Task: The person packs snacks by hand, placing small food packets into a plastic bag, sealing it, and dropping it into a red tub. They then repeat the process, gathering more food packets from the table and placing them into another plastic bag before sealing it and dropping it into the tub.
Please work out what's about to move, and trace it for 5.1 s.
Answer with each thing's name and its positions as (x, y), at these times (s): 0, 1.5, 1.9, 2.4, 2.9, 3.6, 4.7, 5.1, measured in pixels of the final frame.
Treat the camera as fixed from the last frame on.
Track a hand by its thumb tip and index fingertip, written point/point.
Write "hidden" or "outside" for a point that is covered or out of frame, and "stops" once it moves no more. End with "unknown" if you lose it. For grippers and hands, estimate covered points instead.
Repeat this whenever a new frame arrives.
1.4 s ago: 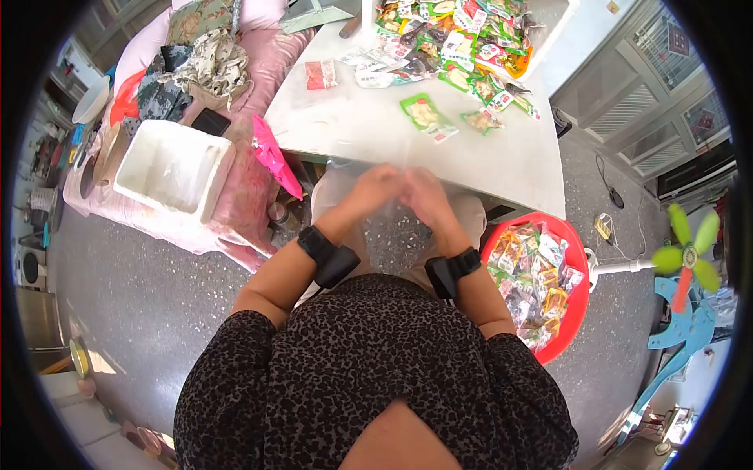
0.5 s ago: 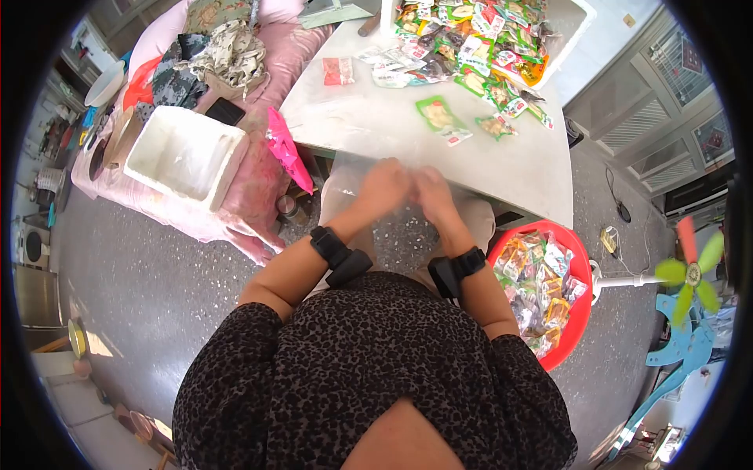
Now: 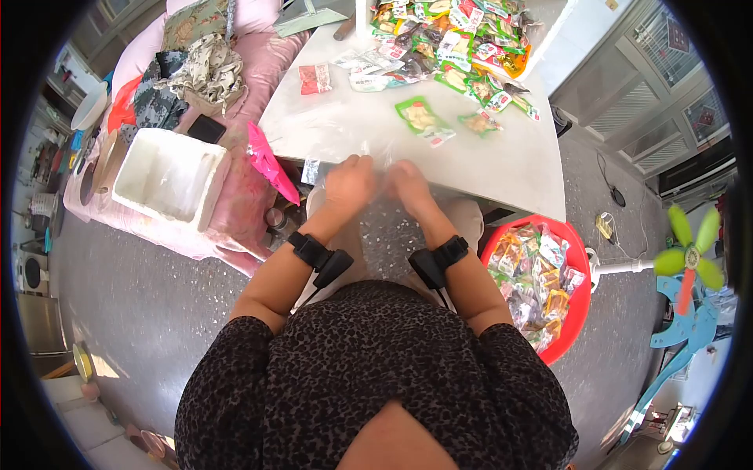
clear plastic bag: (347, 162) (344, 138) (344, 135) (350, 142) (360, 137) (367, 137) (359, 132) (361, 135)
green-edged snack packet: (424, 120) (424, 120) (424, 120) (436, 148) (431, 141) (364, 134) (360, 123) (358, 127)
green-edged snack packet: (454, 78) (454, 78) (454, 78) (454, 78) (454, 78) (454, 78) (452, 71) (435, 109)
left hand: (367, 172)/(366, 169) (387, 150)/(382, 150) (386, 150)/(382, 149) (395, 148)/(390, 150) (402, 147)/(399, 145) (402, 141)/(396, 141) (396, 152)/(395, 147) (395, 153)/(394, 149)
right hand: (393, 170)/(387, 173) (454, 154)/(458, 152) (443, 130)/(446, 134) (462, 155)/(462, 154) (453, 150)/(453, 150) (404, 130)/(388, 131) (443, 76)/(452, 72) (431, 112)/(438, 102)

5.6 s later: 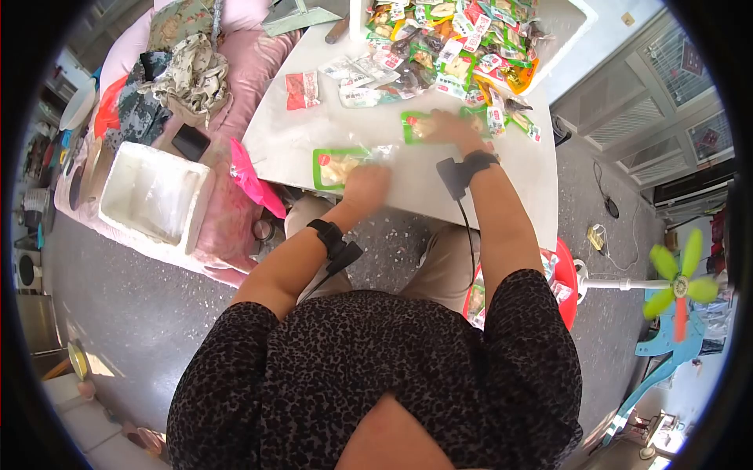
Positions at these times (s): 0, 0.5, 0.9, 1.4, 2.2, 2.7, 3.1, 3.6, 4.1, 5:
green-edged snack packet: (344, 168) (343, 168) (339, 170) (337, 171) (329, 166) (329, 166) (334, 172) (338, 175) (344, 168) (345, 166)
green-edged snack packet: (429, 127) (416, 156) (422, 177) (412, 196) (387, 184) (382, 180) (371, 176) (353, 171) (356, 166) (356, 162)
left hand: (384, 181)/(383, 179) (384, 178)/(382, 178) (381, 174)/(377, 175) (379, 176)/(375, 176) (386, 182)/(379, 179) (388, 185)/(384, 182) (401, 193)/(397, 190) (404, 191)/(406, 182) (398, 194)/(397, 190) (397, 193)/(397, 191)
right hand: (428, 140)/(434, 118) (408, 172)/(418, 147) (421, 161)/(425, 155) (405, 175)/(404, 175) (420, 212)/(427, 202) (402, 197)/(395, 196) (405, 183)/(401, 180) (391, 186)/(387, 183) (495, 159)/(493, 154) (532, 137)/(538, 131)

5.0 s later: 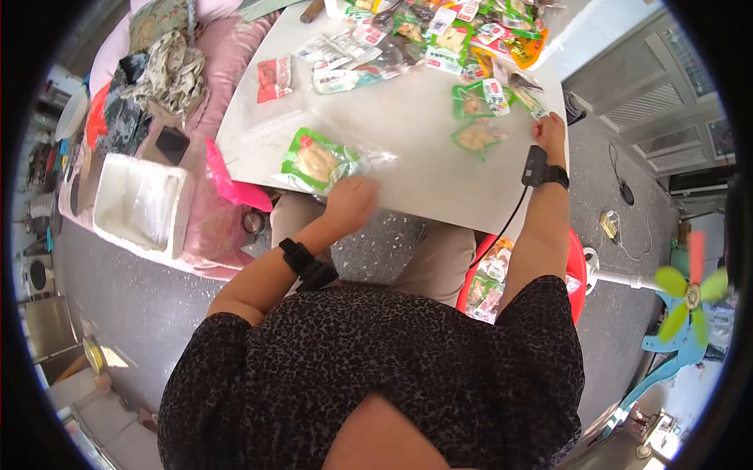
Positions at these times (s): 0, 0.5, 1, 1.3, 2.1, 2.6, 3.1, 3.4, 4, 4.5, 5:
clear plastic bag: (332, 160) (321, 168) (323, 174) (319, 176) (322, 165) (321, 162) (322, 170) (323, 165) (323, 164) (330, 171) (336, 218)
green-edged snack packet: (313, 164) (310, 168) (310, 169) (309, 172) (305, 165) (304, 163) (306, 171) (302, 174) (305, 171) (304, 169) (324, 231)
green-edged snack packet: (322, 161) (319, 164) (320, 169) (318, 170) (314, 162) (312, 159) (313, 167) (310, 169) (314, 166) (315, 166) (332, 226)
green-edged snack packet: (531, 103) (523, 141) (522, 191) (502, 186) (394, 209) (389, 186) (351, 169) (346, 153) (335, 152) (341, 159) (354, 211)
left hand: (373, 192)/(373, 189) (371, 201)/(369, 199) (370, 201)/(366, 200) (364, 198)/(362, 198) (348, 175)/(348, 174) (349, 166)/(349, 165) (369, 184)/(366, 182) (365, 180)/(361, 178) (368, 185)/(364, 183) (342, 212)/(353, 200) (318, 181)/(335, 176)
right hand: (541, 119)/(548, 112) (537, 155)/(541, 147) (544, 185)/(546, 193) (533, 182)/(525, 181) (430, 227)/(422, 221) (430, 208)/(426, 209) (381, 209)/(378, 201) (370, 190)/(370, 178) (371, 187)/(375, 187) (411, 192)/(414, 185) (409, 197)/(436, 147)

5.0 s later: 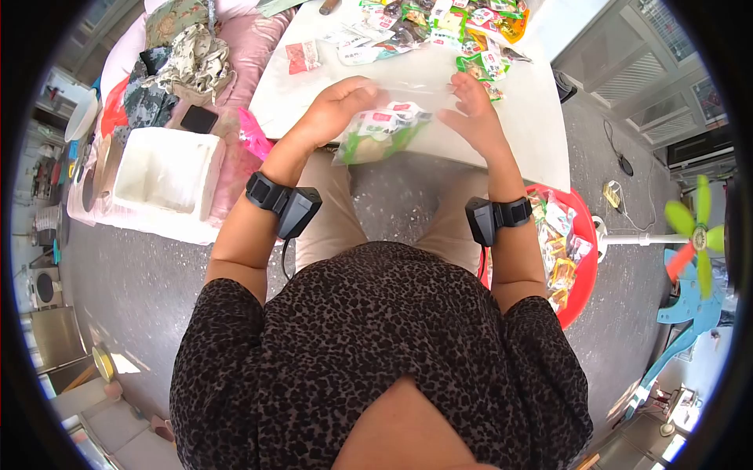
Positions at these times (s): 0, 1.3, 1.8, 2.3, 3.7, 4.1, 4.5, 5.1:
clear plastic bag: (386, 122) (555, 254) (559, 251) (559, 251) hidden hidden hidden hidden
clear plastic bag: hidden hidden hidden hidden (172, 176) (315, 159) (352, 145) (341, 171)
left hand: (372, 91)/(382, 94) (433, 185)/(437, 188) (374, 193)/(375, 197) (381, 197)/(382, 200) (181, 163)/(181, 169) (315, 134)/(310, 141) (358, 147)/(357, 151) (335, 115)/(335, 120)
right hand: (440, 110)/(454, 79) (567, 254)/(564, 255) (583, 239)/(582, 240) (513, 210)/(514, 207) (451, 184)/(451, 176) (390, 145)/(390, 139) (364, 139)/(361, 141) (357, 194)/(352, 168)

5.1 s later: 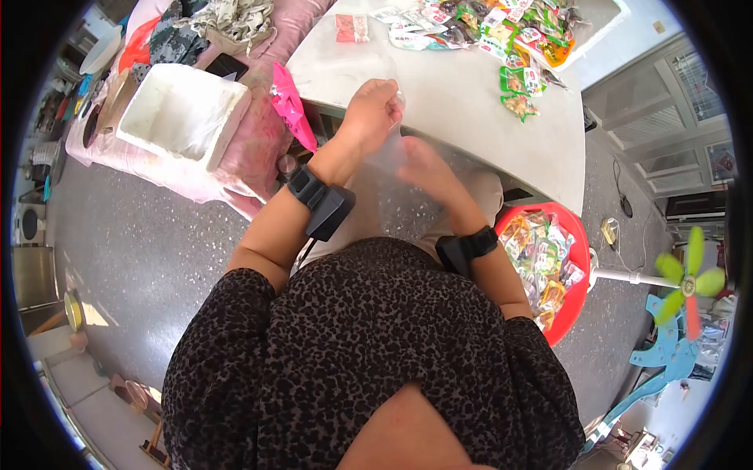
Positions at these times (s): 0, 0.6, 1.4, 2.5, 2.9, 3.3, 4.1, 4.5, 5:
clear plastic bag: (386, 141) (407, 139) (396, 127) (376, 120) (362, 116) (390, 87) (381, 77) stops
small green snack packet: (519, 107) (519, 107) (519, 107) (519, 107) (519, 107) (519, 107) (516, 105) (487, 104) (473, 102)
left hand: (394, 83)/(393, 89) (411, 172)/(416, 148) (413, 158)/(406, 159) (401, 158)/(399, 158) (395, 145)/(392, 139) (376, 99)/(374, 97) (406, 107)/(402, 104) (411, 106)/(405, 105) (414, 106)/(409, 104)
right hand: (397, 168)/(394, 143) (440, 141)/(436, 145) (413, 149)/(409, 153) (404, 144)/(399, 147) (405, 127)/(401, 129) (423, 108)/(418, 106) (518, 117)/(524, 102) (480, 125)/(493, 109) (491, 99)/(504, 101)

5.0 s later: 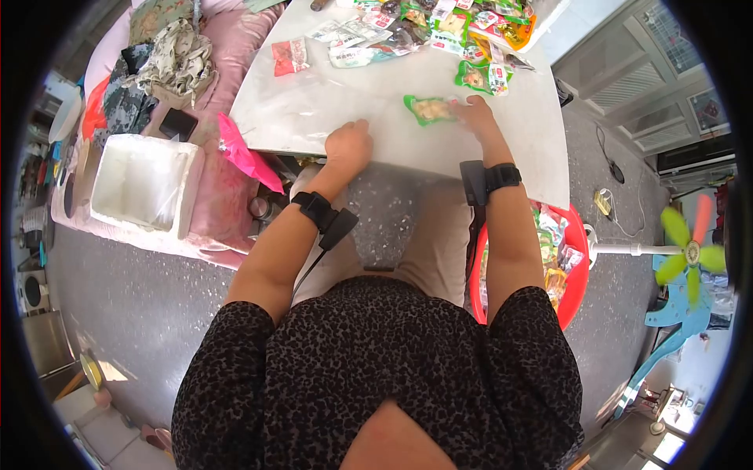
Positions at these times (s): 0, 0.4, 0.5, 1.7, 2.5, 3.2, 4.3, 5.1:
clear plastic bag: (324, 112) (330, 112) (330, 114) (363, 130) (375, 128) (365, 122) (377, 114) (370, 117)
small green snack packet: (433, 109) (429, 114) (430, 118) (422, 134) (413, 130) (369, 121) stops
small green snack packet: (481, 78) (481, 78) (481, 78) (481, 78) (481, 78) (481, 78) (478, 71) (454, 114)
left hand: (365, 134)/(360, 133) (369, 133)/(364, 132) (370, 133)/(365, 133) (393, 146)/(392, 141) (401, 144)/(398, 143) (403, 150)/(401, 148) (396, 148)/(395, 148) (400, 140)/(395, 142)
right hand: (451, 104)/(467, 102) (450, 113)/(451, 112) (451, 117)/(451, 117) (443, 136)/(443, 134) (433, 136)/(432, 133) (401, 129)/(386, 130) (463, 88)/(473, 67) (466, 117)/(461, 117)

